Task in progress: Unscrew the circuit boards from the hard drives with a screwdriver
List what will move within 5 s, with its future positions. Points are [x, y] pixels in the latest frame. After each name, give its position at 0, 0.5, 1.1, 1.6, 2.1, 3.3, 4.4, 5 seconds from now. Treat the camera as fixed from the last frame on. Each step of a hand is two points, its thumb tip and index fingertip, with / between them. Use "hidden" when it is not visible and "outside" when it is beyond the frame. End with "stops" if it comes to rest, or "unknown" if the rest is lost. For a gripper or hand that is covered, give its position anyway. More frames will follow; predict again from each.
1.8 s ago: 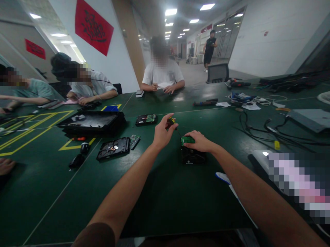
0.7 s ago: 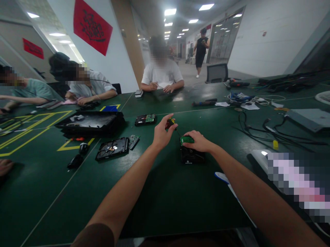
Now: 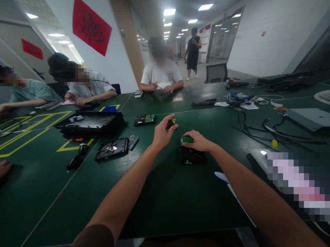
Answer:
yellow and black screwdriver: [172, 123] [172, 124] [176, 124] [179, 125] [178, 125] [176, 124] stops
left hand: [176, 126]/[174, 115] [176, 125]/[174, 114] [180, 122]/[181, 116] [185, 118]/[184, 119] [179, 116]/[181, 119] [178, 116]/[179, 118] [178, 115]/[179, 118] [175, 115]/[176, 118]

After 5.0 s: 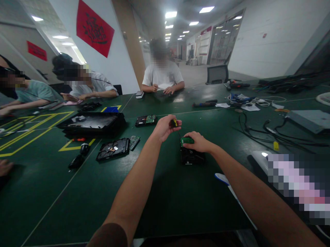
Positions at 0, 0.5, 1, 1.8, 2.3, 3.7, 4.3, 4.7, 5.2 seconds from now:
left hand: [176, 116]/[177, 119] [176, 116]/[176, 119] [176, 115]/[176, 118] [175, 116]/[176, 118] [176, 116]/[178, 118] [178, 115]/[178, 115] [180, 119]/[179, 115] stops

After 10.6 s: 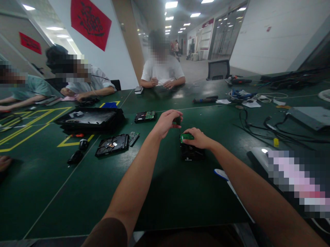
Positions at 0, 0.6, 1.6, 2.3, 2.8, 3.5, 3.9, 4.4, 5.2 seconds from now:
left hand: [180, 114]/[182, 115] [181, 114]/[183, 116] [179, 115]/[182, 116] [180, 113]/[182, 114] [180, 113]/[182, 114] [180, 113]/[181, 116] [180, 113]/[182, 116] [180, 114]/[182, 117] [182, 126]/[182, 128]

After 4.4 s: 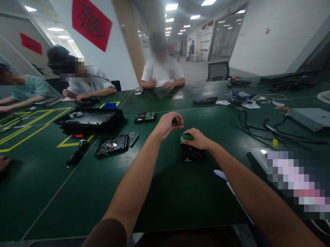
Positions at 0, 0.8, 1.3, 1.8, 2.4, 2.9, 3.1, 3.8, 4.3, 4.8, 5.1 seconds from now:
yellow and black screwdriver: [176, 121] [176, 127] [178, 133] [178, 134] [177, 133] [179, 131] [178, 129] [181, 128] [181, 128] [175, 126] [174, 128]
left hand: [179, 115]/[181, 118] [182, 126]/[181, 129] [181, 135]/[184, 135] [182, 135]/[182, 135] [180, 135]/[181, 136] [185, 133]/[187, 134] [188, 136]/[190, 138] [190, 136]/[190, 138] [190, 137]/[191, 139] [182, 128]/[182, 129] [181, 129]/[181, 131]

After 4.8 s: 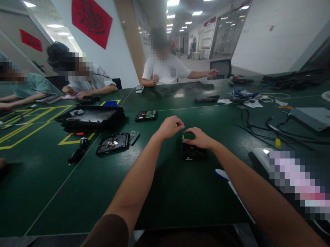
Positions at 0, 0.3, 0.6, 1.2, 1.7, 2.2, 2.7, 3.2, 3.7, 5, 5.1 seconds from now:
yellow and black screwdriver: [176, 125] [175, 127] [174, 130] [174, 131] [173, 131] stops
left hand: [184, 126]/[183, 128] [182, 128]/[182, 129] [181, 131]/[180, 131] [185, 134]/[184, 130] [188, 137]/[186, 133] stops
right hand: [185, 141]/[185, 133] [184, 141]/[184, 133] [184, 141]/[184, 133] [197, 130]/[197, 130] [195, 139]/[195, 138] [193, 136]/[195, 137] [194, 136]/[194, 137] [193, 131]/[193, 129] [190, 136]/[186, 132] [193, 157]/[189, 127] [194, 156]/[189, 127]

